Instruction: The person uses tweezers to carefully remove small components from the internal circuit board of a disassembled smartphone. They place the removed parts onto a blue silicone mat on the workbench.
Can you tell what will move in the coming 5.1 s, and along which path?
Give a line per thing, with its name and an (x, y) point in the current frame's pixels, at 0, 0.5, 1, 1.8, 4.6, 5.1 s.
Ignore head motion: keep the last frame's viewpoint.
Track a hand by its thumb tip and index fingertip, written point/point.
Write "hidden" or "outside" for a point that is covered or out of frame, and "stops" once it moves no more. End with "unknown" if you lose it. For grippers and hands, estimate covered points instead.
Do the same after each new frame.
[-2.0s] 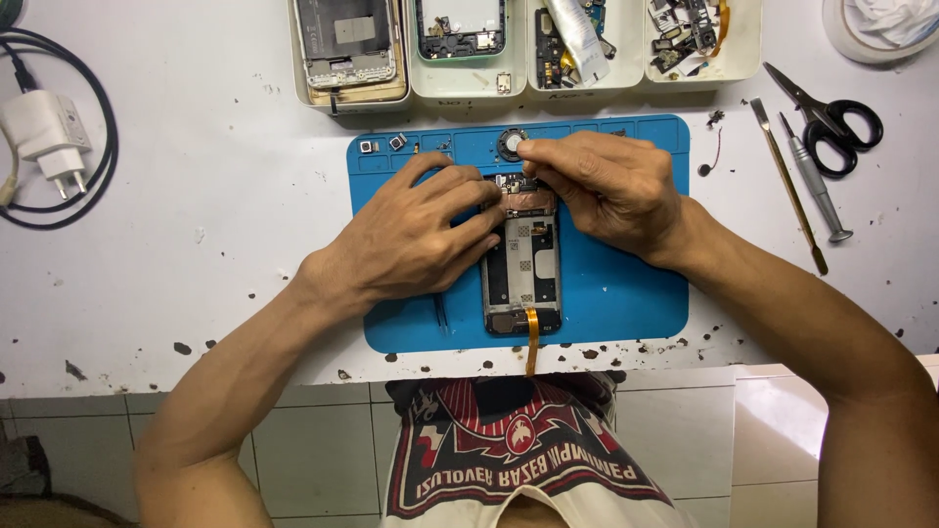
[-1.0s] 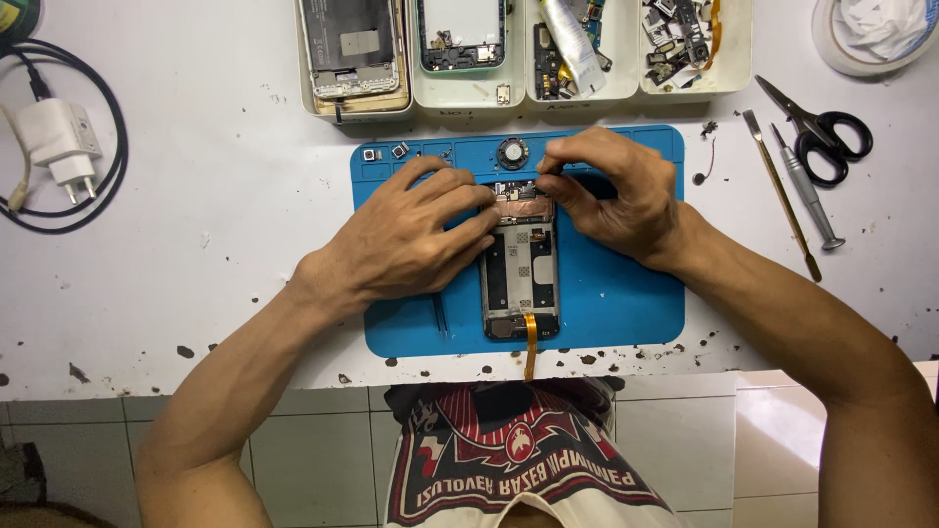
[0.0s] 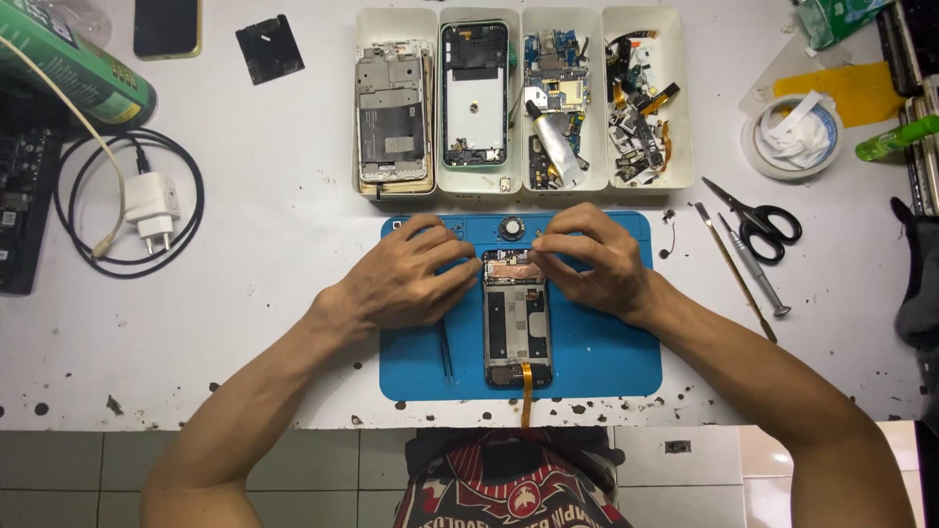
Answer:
black tweezers: (445, 345) (445, 345) (445, 345) (445, 345) (445, 345) (444, 323)

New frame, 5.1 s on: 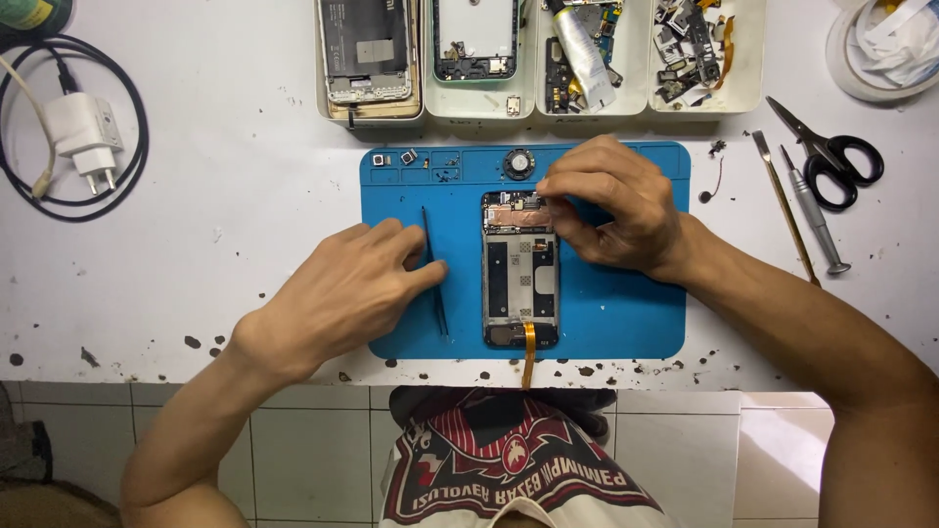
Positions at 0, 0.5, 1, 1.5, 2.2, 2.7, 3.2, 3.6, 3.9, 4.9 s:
black tweezers: (434, 276) (469, 209) (484, 205) stops
left hand: (408, 274)/(430, 270) (440, 205)/(439, 201) (459, 202)/(459, 204) (458, 202)/(467, 197) stops
right hand: (540, 202)/(544, 186) (548, 182)/(555, 173) (548, 183)/(544, 180) (550, 183)/(546, 179) (553, 184)/(543, 177) (555, 187)/(562, 159) (554, 188)/(559, 165) (551, 188)/(546, 181) stops

